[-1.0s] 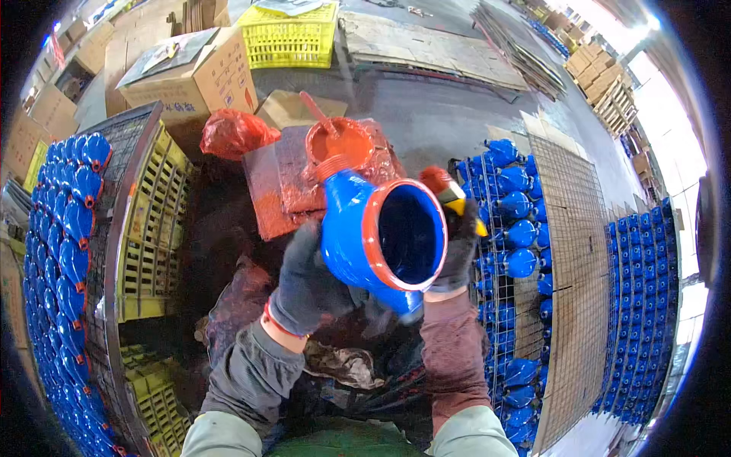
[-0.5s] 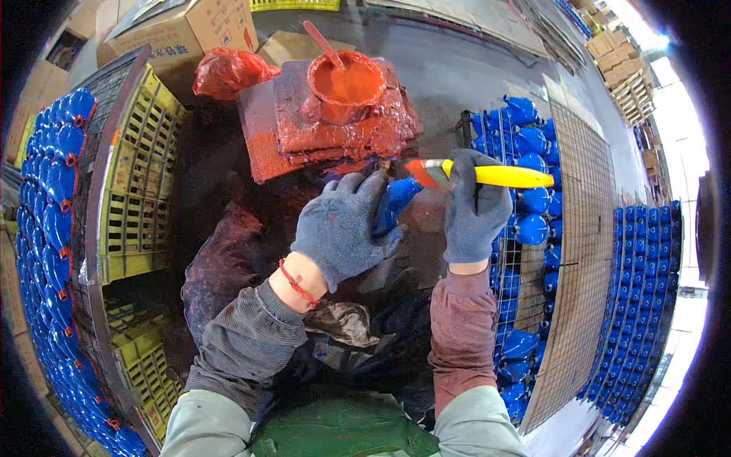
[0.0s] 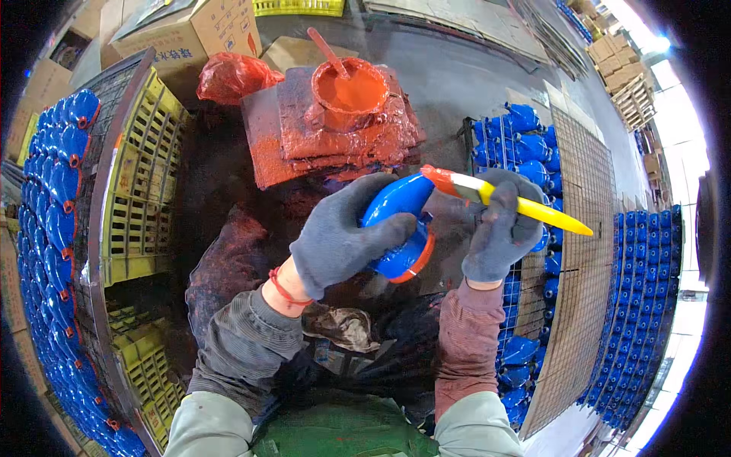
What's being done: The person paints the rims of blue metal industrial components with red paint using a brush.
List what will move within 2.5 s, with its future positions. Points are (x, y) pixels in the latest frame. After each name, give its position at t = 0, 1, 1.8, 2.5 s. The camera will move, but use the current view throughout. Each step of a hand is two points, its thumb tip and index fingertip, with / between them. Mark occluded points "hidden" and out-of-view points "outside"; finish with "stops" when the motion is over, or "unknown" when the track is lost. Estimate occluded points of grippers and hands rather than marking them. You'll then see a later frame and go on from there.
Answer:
blue metal housing with red rims: (397, 226) (422, 245) (341, 383) (101, 190)
yellow-handled paintbrush: (503, 198) (489, 183) (452, 420) (442, 335)
left hand: (408, 223)/(394, 180) (359, 213)/(428, 202) (341, 395)/(344, 417) (113, 217)/(84, 163)
right hand: (498, 183)/(496, 179) (504, 184)/(480, 168) (456, 425)/(460, 408) (459, 335)/(447, 322)

